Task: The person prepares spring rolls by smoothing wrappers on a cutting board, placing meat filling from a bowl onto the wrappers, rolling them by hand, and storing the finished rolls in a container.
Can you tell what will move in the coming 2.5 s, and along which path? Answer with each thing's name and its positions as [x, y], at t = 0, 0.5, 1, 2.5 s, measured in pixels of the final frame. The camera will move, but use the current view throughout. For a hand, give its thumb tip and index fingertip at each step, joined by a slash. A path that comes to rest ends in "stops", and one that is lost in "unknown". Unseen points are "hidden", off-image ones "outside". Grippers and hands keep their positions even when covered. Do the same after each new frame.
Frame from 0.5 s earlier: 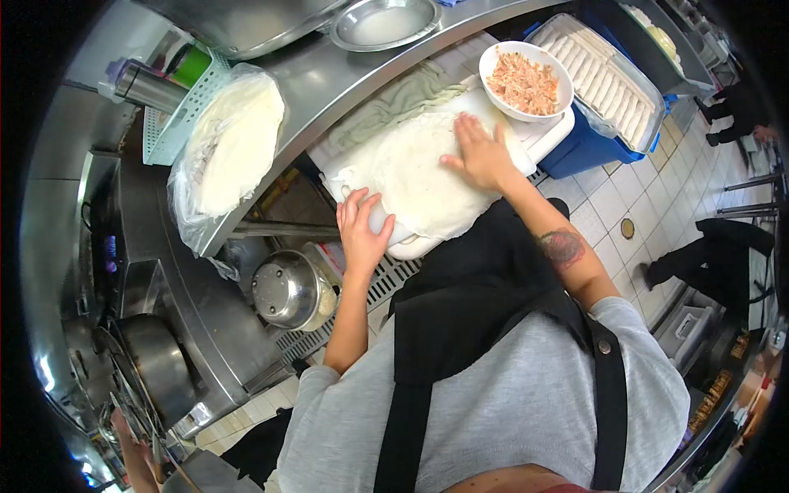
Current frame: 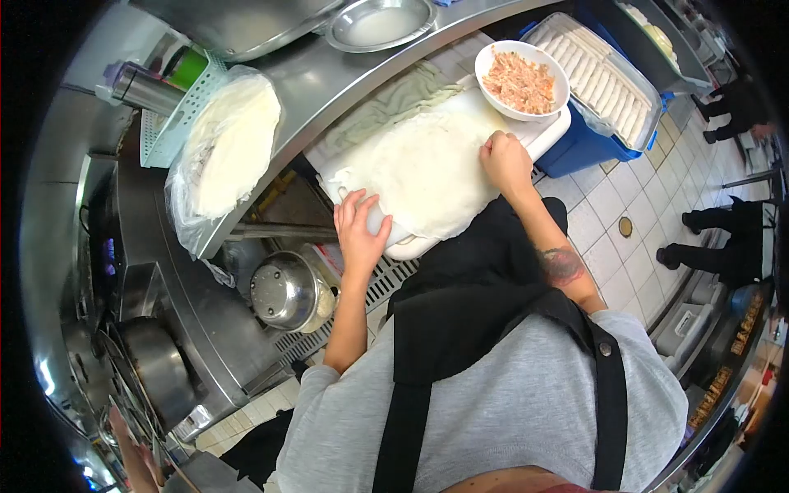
left hand: [387, 220]/[375, 199] [388, 219]/[376, 199] [388, 220]/[376, 200] [485, 203]/[481, 168]
right hand: [484, 148]/[494, 149] [492, 157]/[499, 157] [493, 147]/[502, 131] [480, 137]/[487, 133]

